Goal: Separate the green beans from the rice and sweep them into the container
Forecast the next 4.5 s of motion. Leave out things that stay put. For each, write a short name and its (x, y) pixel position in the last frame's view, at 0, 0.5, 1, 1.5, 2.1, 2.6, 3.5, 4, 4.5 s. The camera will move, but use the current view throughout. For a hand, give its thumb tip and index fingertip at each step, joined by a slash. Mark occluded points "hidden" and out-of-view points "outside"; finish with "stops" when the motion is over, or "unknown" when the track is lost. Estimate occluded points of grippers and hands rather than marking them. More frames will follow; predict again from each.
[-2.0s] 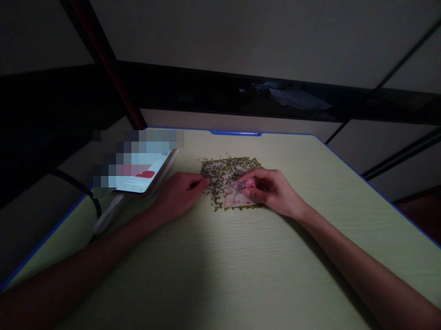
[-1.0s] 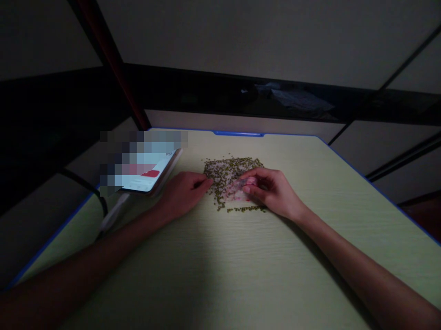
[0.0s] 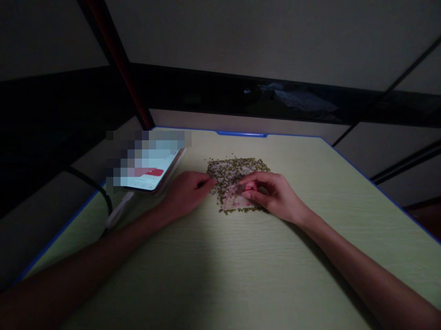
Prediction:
pink transparent protractor: (238, 197) (237, 198) (234, 196) (229, 212) (229, 231) (216, 220) (219, 268) (297, 184) (292, 194)
small batch of green beans: (243, 210) (241, 210) (239, 211) (236, 225) (239, 243) (240, 244) (242, 268) (255, 243) (255, 243)
right hand: (244, 195)/(238, 190) (242, 194)/(237, 189) (240, 194)/(234, 189) (233, 210)/(227, 204) (232, 224)/(226, 221) (220, 214)/(217, 210) (225, 255)/(220, 248) (295, 176)/(303, 174) (288, 191)/(293, 187)

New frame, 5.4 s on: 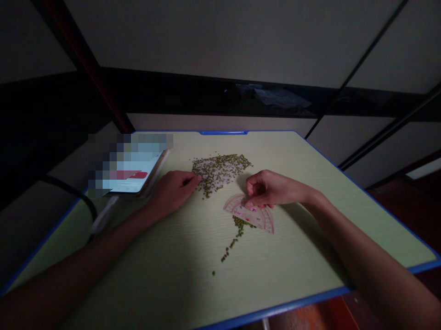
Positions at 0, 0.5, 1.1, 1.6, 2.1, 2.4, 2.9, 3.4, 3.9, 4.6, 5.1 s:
pink transparent protractor: (250, 213) (241, 232) (233, 254) (225, 262) (214, 223) (200, 248) (204, 277) (209, 294) (206, 299) (203, 300) (245, 259)
small batch of green beans: (238, 230) (231, 246) (220, 265) (211, 275) (212, 274) (213, 276) (214, 296) (218, 315) (217, 321) stops
right hand: (246, 207)/(255, 201) (237, 227)/(251, 216) (231, 244)/(247, 241) (223, 249)/(239, 245) (208, 217)/(206, 212) (193, 240)/(187, 236) (197, 272)/(195, 259) (200, 287)/(204, 273) (197, 293)/(204, 275) (192, 297)/(199, 280) (241, 263)/(248, 241)

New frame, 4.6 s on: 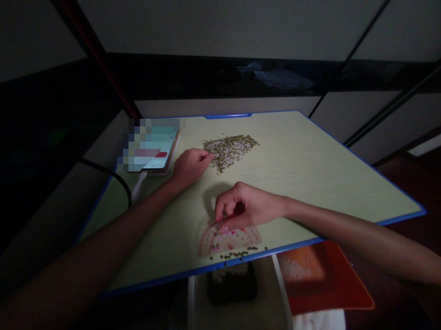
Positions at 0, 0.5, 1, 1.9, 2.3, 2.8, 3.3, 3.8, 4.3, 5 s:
pink transparent protractor: (228, 238) (258, 213) (249, 227) (234, 222) (234, 221) (235, 239) (235, 244) (235, 245) (236, 247) (245, 184)
small batch of green beans: (238, 254) (238, 254) (238, 254) (233, 255) (233, 255) (231, 257) (232, 260) (234, 262) hidden hidden
right hand: (220, 236)/(222, 227) (255, 214)/(259, 200) (245, 226)/(253, 209) (227, 214)/(225, 212) (227, 215)/(223, 213) (229, 235)/(223, 231) (228, 241)/(223, 235) (229, 242)/(222, 236) (229, 244)/(223, 239) (237, 164)/(232, 176)

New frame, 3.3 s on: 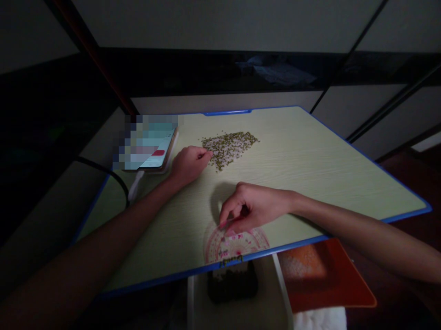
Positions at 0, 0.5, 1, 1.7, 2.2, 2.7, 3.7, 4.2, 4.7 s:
pink transparent protractor: (235, 244) (234, 245) (236, 247) (244, 183) (287, 114) (272, 129) (265, 132) (270, 133) (270, 137)
left hand: (211, 153)/(203, 166) (211, 153)/(203, 166) (212, 152)/(203, 166) (212, 153)/(203, 166) (206, 148)/(198, 161) (195, 138)/(186, 152) (200, 143)/(195, 155) stops
right hand: (227, 241)/(223, 234) (228, 241)/(222, 236) (228, 244)/(222, 239) (236, 161)/(231, 174) (287, 110)/(288, 118) (275, 122)/(276, 122) (265, 130)/(264, 130) (272, 129)/(271, 128) (269, 135)/(268, 134)

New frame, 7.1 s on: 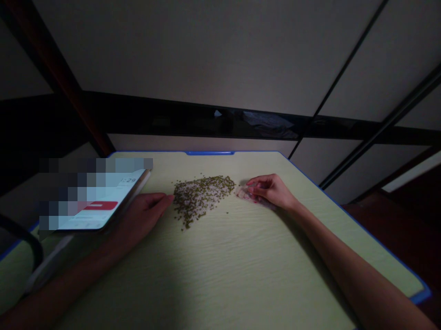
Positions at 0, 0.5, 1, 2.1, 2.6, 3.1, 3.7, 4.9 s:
pink transparent protractor: (249, 192) (254, 191) (252, 189) (246, 190) (239, 191) (242, 201) (238, 198) (240, 190)
right hand: (247, 191)/(245, 188) (249, 189)/(249, 186) (249, 185)/(248, 183) (243, 188)/(241, 186) (238, 189)/(234, 189) (239, 200)/(235, 198) (236, 197)/(233, 196) (240, 188)/(237, 187)

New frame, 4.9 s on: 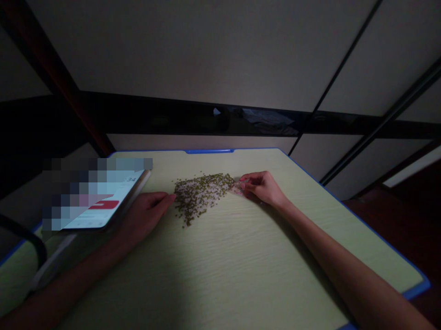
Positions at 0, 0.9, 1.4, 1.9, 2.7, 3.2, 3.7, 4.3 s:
right hand: (240, 185)/(237, 184) (238, 189)/(234, 188) (237, 188)/(235, 186) (236, 189)/(233, 188) (235, 191)/(232, 190) (234, 190)/(231, 189) (234, 195)/(229, 193) (233, 190)/(230, 189)

